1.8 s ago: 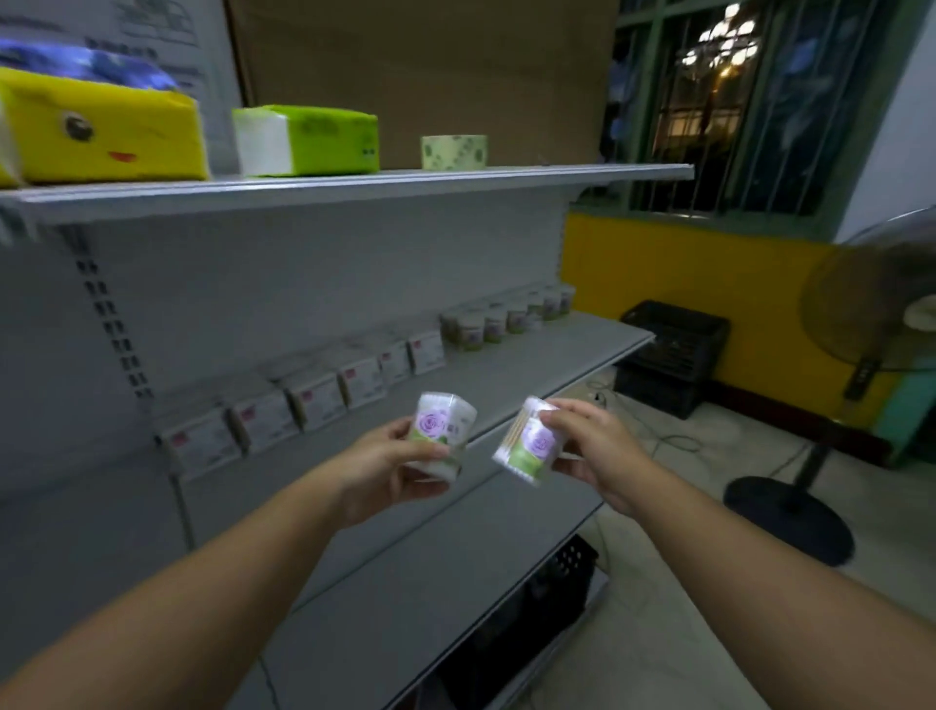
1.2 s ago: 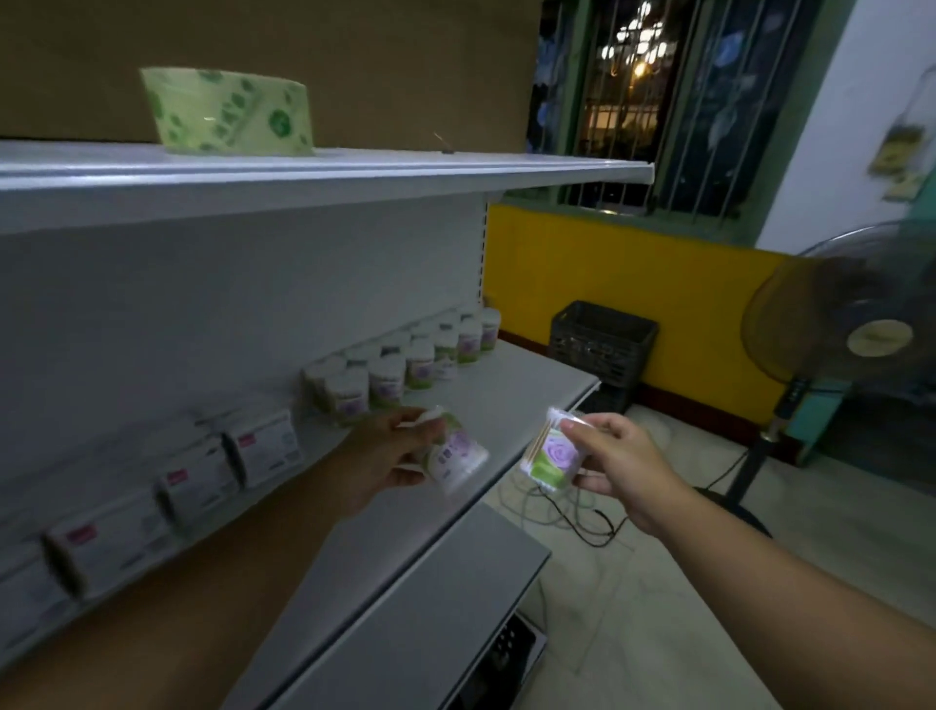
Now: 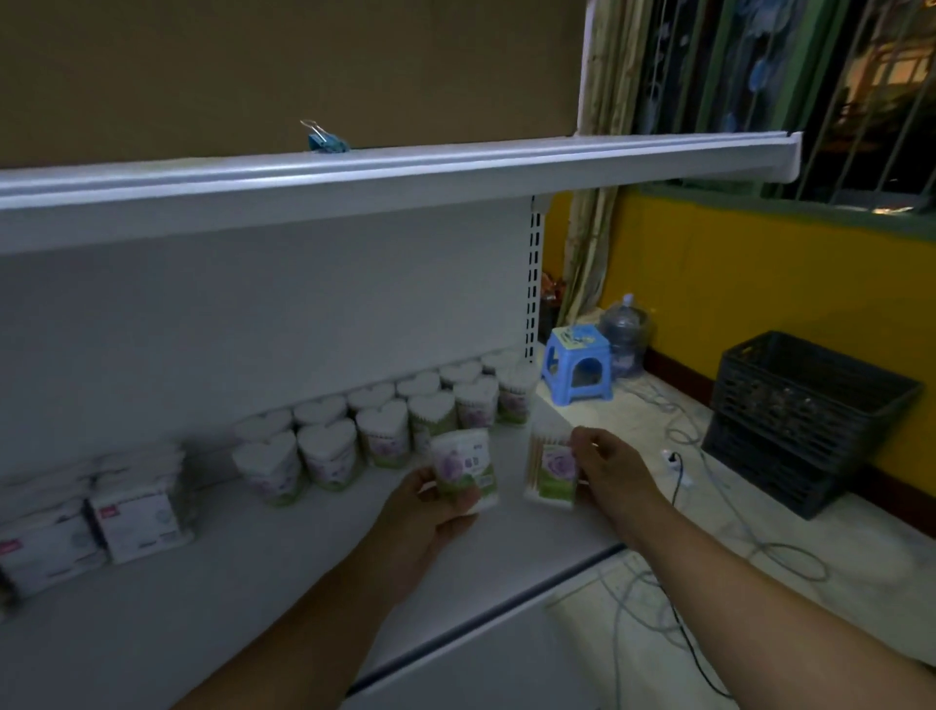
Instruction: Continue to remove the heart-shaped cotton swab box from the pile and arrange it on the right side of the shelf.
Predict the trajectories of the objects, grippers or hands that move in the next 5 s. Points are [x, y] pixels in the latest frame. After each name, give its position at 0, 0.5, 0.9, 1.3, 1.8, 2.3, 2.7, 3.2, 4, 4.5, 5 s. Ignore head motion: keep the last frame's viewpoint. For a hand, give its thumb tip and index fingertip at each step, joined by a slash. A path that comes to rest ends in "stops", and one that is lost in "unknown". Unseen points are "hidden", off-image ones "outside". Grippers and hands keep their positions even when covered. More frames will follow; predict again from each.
heart-shaped cotton swab box: [465, 468] [484, 438] [491, 432] [488, 430] [492, 430] [498, 433] [498, 433] [490, 427] stops
heart-shaped cotton swab box: [553, 468] [552, 423] [542, 413] [535, 411] stops
heart-shaped cotton swab box: [431, 417] [431, 417] [431, 417] [431, 417] [431, 417] [431, 417] [431, 417] [431, 417] [427, 426] [430, 416] [432, 340]
left hand: [474, 490]/[467, 471] [523, 465]/[482, 440] [528, 458]/[477, 428] [511, 461]/[472, 432] [514, 459]/[468, 436] [482, 538]/[477, 509] [501, 514]/[484, 453] [475, 478]/[464, 450] [456, 482]/[464, 482] [457, 477]/[458, 490] [437, 319]/[405, 298]
right hand: [568, 430]/[561, 440] [541, 426]/[559, 393] [525, 436]/[541, 392] [528, 435]/[542, 410] [526, 437]/[560, 399] [533, 498]/[553, 469] [522, 467]/[535, 416] [490, 423]/[507, 419] [414, 435]/[425, 386] [411, 411]/[423, 370] [440, 324]/[444, 345]

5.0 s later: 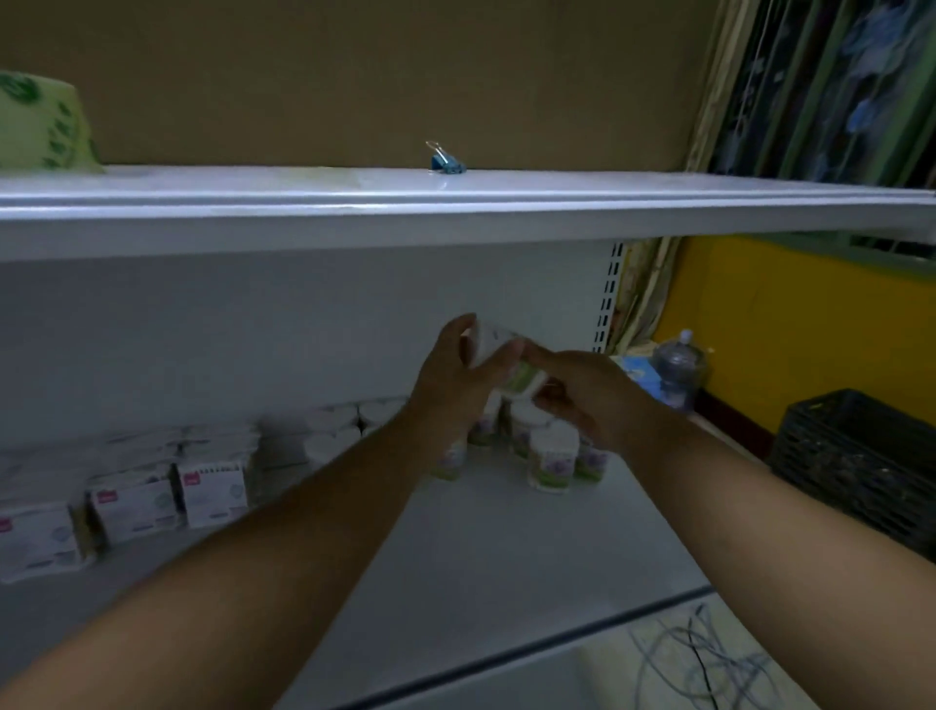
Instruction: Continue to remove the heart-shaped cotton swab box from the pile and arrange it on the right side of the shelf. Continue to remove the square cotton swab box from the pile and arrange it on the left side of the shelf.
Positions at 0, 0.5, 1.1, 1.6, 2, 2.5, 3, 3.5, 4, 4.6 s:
heart-shaped cotton swab box: [507, 360] [498, 438] [494, 440] stops
left hand: [518, 341]/[486, 315] [515, 440]/[506, 389] [541, 465]/[534, 447] [464, 435]/[446, 405] [306, 469]/[306, 411] outside outside unknown
right hand: [518, 345]/[517, 366] [569, 455]/[589, 394] [596, 461]/[605, 435] [591, 469]/[609, 437] [507, 518]/[536, 474] outside outside outside outside outside

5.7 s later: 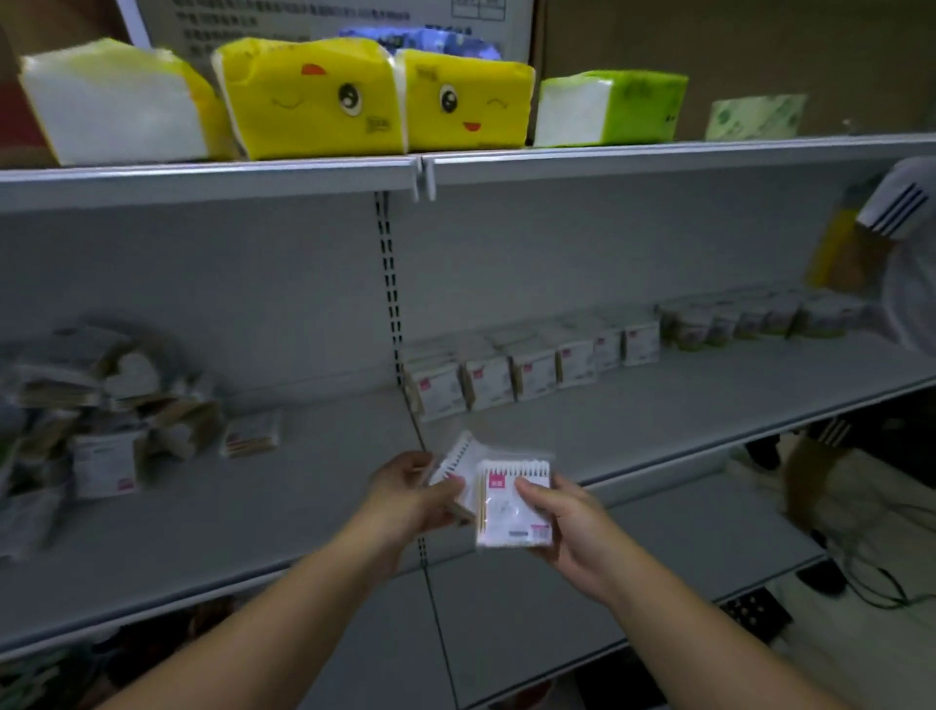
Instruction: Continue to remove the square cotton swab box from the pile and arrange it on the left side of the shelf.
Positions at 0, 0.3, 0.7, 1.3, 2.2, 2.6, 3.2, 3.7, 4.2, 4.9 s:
square cotton swab pack: [513, 502] [554, 435] [558, 393] [653, 353] stops
square cotton swab pack: [461, 471] [442, 418] [489, 385] [611, 353] stops
left hand: [461, 481]/[445, 467] [434, 412]/[422, 390] [476, 387]/[473, 366] [613, 342]/[599, 331] [500, 371]/[449, 340] [60, 613]/outside outside outside outside outside
right hand: [510, 485]/[497, 476] [550, 426]/[561, 435] [556, 391]/[570, 368] [657, 351]/[661, 329] [557, 377]/[550, 381] [276, 503]/[236, 449] [16, 566]/[26, 574] outside outside outside

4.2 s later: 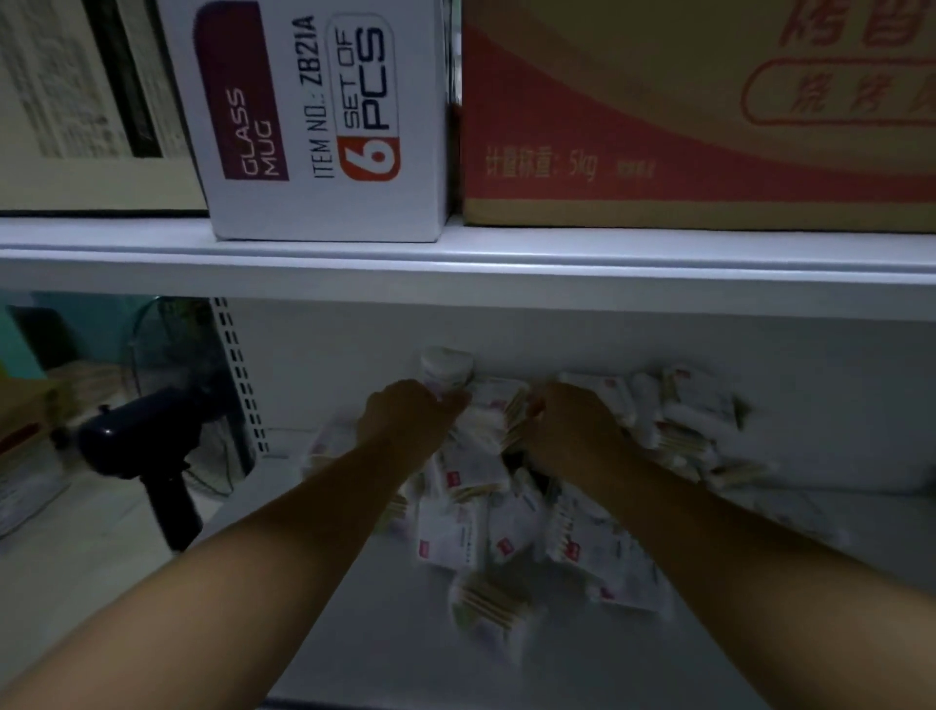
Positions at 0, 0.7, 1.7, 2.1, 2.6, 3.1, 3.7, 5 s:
square cotton swab pack: [490, 405] [410, 380] [513, 458] outside outside outside outside outside
square cotton swab pack: [487, 432] [489, 425] [641, 425] outside outside outside outside hidden
left hand: [467, 386]/[430, 411] [382, 363]/[370, 356] [509, 416]/[514, 425] outside outside outside outside outside/[719, 651]
right hand: [533, 422]/[537, 436] [497, 411]/[525, 414] [664, 389]/[650, 387] outside outside outside outside outside

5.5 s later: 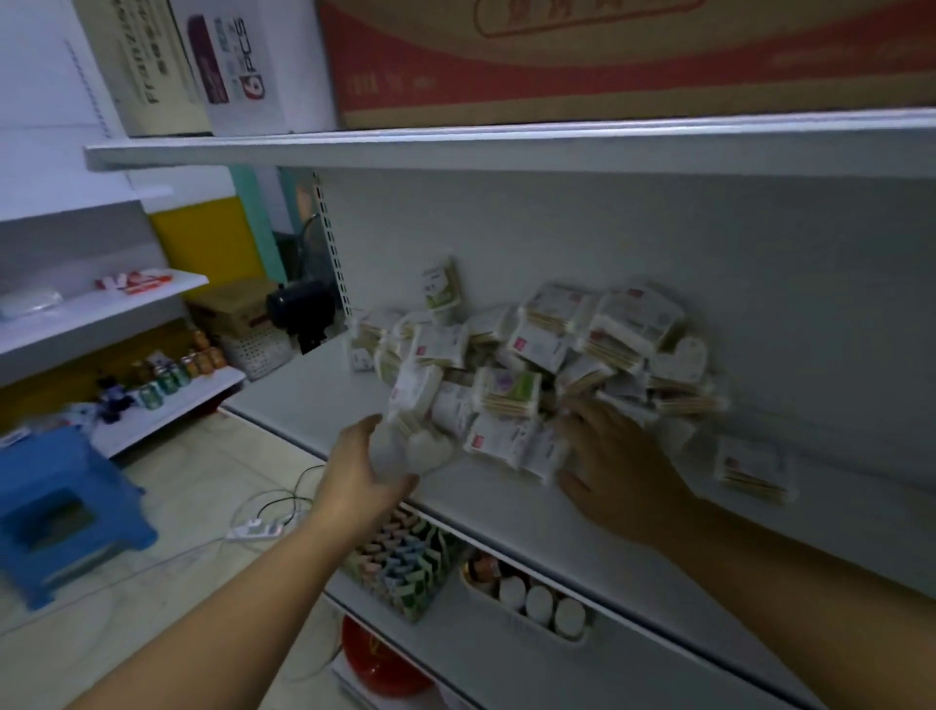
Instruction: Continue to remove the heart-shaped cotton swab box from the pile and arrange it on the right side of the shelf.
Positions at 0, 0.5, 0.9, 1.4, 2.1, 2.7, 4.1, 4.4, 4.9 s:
heart-shaped cotton swab box: [408, 447] [425, 446] [419, 457] [528, 574] hidden hidden hidden hidden hidden
heart-shaped cotton swab box: [507, 391] [498, 383] [467, 392] [613, 634] hidden hidden hidden hidden hidden
left hand: [420, 467]/[377, 408] [427, 461]/[396, 413] [411, 473]/[403, 413] [501, 619]/[517, 511] unknown
right hand: [566, 484]/[557, 436] [496, 417]/[520, 382] [454, 414]/[485, 379] [586, 659]/[672, 630] unknown

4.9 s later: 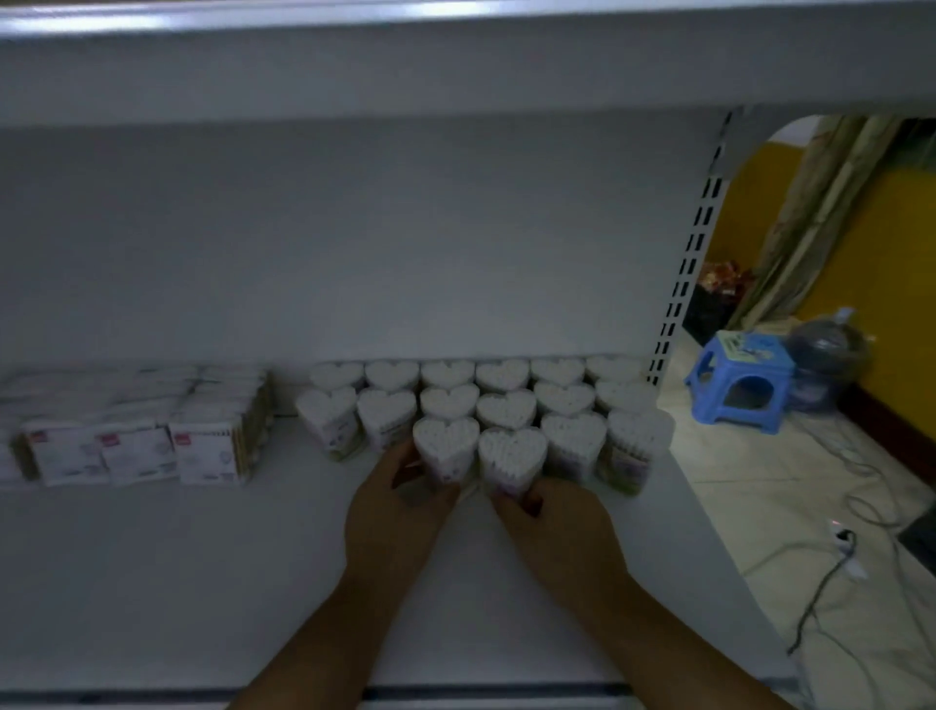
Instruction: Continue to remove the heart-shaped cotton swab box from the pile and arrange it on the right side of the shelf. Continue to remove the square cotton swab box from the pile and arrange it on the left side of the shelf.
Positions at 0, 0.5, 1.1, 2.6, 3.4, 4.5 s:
heart-shaped cotton swab box: [446, 449] [457, 456] [345, 500] hidden hidden hidden
heart-shaped cotton swab box: [512, 460] [520, 462] [406, 521] hidden hidden hidden
left hand: [457, 486]/[436, 443] [471, 478]/[443, 441] outside outside outside outside
right hand: [498, 489]/[536, 531] [489, 499]/[537, 534] [192, 624]/[243, 631] outside outside outside

